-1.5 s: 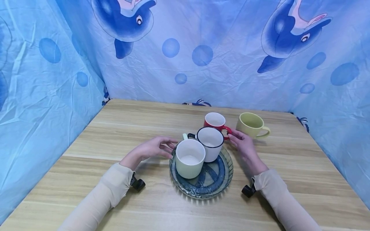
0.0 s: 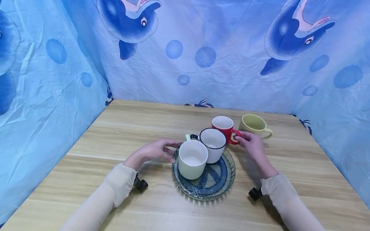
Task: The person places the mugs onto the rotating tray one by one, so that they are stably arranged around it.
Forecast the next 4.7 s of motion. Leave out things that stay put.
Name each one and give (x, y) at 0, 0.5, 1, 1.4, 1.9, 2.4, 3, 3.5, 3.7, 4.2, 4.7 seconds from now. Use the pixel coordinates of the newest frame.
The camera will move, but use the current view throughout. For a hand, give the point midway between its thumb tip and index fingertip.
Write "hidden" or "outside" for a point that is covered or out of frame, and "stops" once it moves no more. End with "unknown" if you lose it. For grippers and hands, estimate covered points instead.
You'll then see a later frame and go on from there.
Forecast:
red mug: (223, 128) (232, 132) (239, 140) (241, 148) (234, 159) (225, 162) (222, 165) (223, 165) stops
right hand: (234, 136) (245, 139) (255, 147) (257, 157) (251, 168) (244, 168) (239, 163) (235, 154) (233, 150) (228, 146) (225, 143)

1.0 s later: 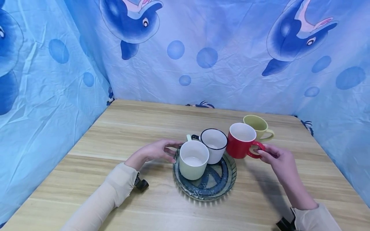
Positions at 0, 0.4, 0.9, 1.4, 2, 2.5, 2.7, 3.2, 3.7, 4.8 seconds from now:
red mug: (241, 141) (242, 149) (235, 160) (227, 163) (223, 166) (224, 166) stops
right hand: (256, 148) (259, 159) (252, 169) (245, 169) (241, 164) (236, 155) (234, 151) (230, 147) (226, 144) (227, 145)

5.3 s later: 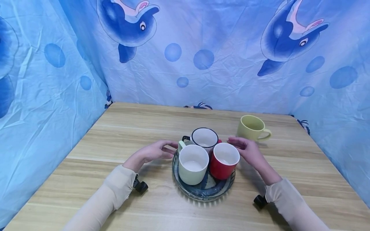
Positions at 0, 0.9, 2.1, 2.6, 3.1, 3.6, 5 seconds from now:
red mug: (224, 160) (221, 150) (214, 142) (209, 141) stops
yellow-green mug: (250, 128) (250, 128) (250, 128) (250, 131) (250, 134) (249, 137) (234, 149)
pale mint mug: (193, 164) (198, 168) (206, 171) (210, 172) stops
white mug with black rim: (205, 140) (196, 140) (189, 147) (186, 151) stops
right hand: (229, 145) (245, 131) (266, 129) (265, 134) (265, 140) (265, 144) (251, 155)

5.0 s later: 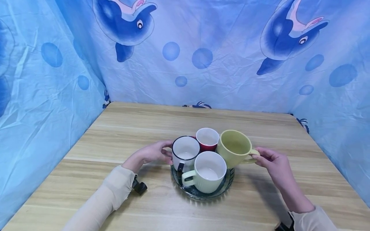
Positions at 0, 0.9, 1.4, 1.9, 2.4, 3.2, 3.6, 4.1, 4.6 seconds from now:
red mug: (208, 139) (207, 140) (204, 139) (201, 139) (199, 139) (196, 139) stops
yellow-green mug: (234, 148) (229, 154) (228, 151) (227, 149) (225, 147) (222, 145) stops
pale mint mug: (209, 171) (206, 175) (209, 175) (212, 175) (214, 174) stops
white mug with black rim: (186, 152) (186, 152) (185, 155) (186, 158) (186, 161) (186, 164) stops
right hand: (250, 153) (245, 159) (245, 159) (242, 159) (240, 159) (234, 162) (233, 163) (232, 164) (230, 165)

